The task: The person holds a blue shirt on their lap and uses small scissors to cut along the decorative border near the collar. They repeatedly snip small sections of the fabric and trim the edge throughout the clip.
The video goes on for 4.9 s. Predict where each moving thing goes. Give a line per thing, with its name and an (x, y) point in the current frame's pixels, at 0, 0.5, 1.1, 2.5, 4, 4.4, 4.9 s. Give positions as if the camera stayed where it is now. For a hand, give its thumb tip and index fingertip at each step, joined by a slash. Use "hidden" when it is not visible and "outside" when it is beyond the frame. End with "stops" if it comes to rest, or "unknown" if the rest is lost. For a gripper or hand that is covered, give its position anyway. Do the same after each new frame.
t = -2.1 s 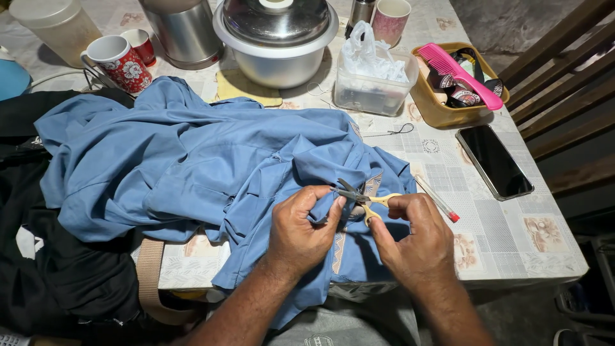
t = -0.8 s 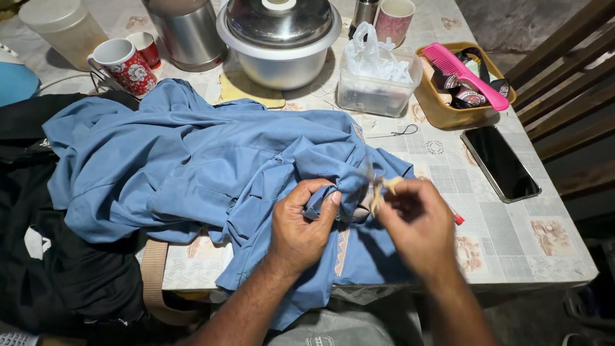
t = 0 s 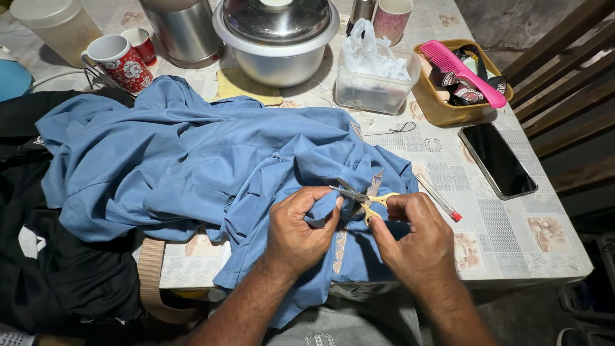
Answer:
small scissors with cream handles: (364, 199) (350, 178) (363, 157) (356, 203) (367, 204) (359, 201) (350, 192)
left hand: (341, 202)/(334, 195) (332, 201)/(331, 198) (332, 196)/(330, 193) (335, 205)/(329, 200) (335, 201)/(329, 198) (338, 203)/(331, 199) (322, 194)/(316, 191)
right hand: (374, 220)/(392, 206) (360, 190)/(363, 173) (358, 175)/(356, 170) (369, 224)/(383, 213) (377, 223)/(393, 208) (373, 223)/(387, 208) (360, 213)/(375, 203)

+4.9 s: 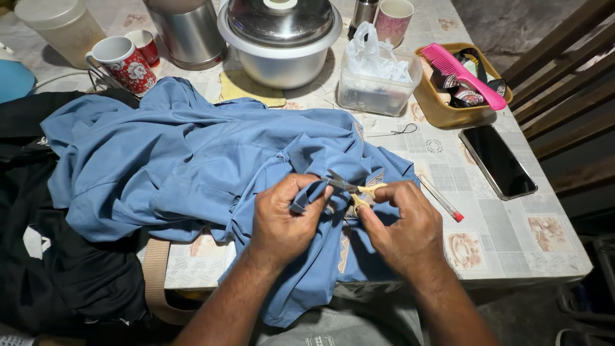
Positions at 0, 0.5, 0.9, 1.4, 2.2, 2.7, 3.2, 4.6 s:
small scissors with cream handles: (355, 189) (360, 171) (376, 143) (378, 167) (366, 197) (388, 180) (369, 148) (362, 195)
left hand: (328, 191)/(322, 187) (329, 198)/(326, 194) (324, 189)/(315, 175) (333, 186)/(328, 183) (345, 198)/(338, 195) (342, 200)/(337, 198) (325, 183)/(323, 181) (342, 197)/(339, 192)
right hand: (365, 210)/(380, 200) (362, 182)/(367, 165) (370, 161)/(369, 158) (376, 182)/(388, 170) (373, 217)/(391, 205) (388, 187)/(394, 184) (365, 165)/(366, 159) (371, 212)/(381, 206)

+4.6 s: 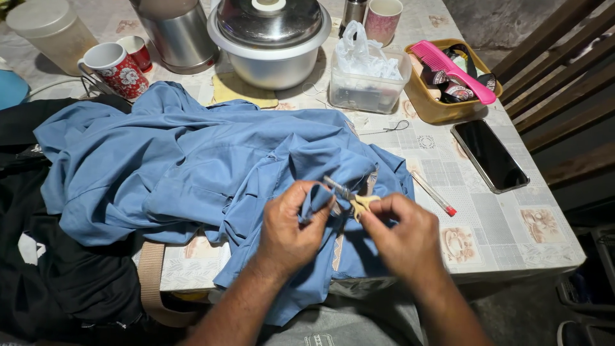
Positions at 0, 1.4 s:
small scissors with cream handles: (353, 198) (388, 157)
right hand: (362, 215)/(371, 208) (379, 176)/(381, 168)

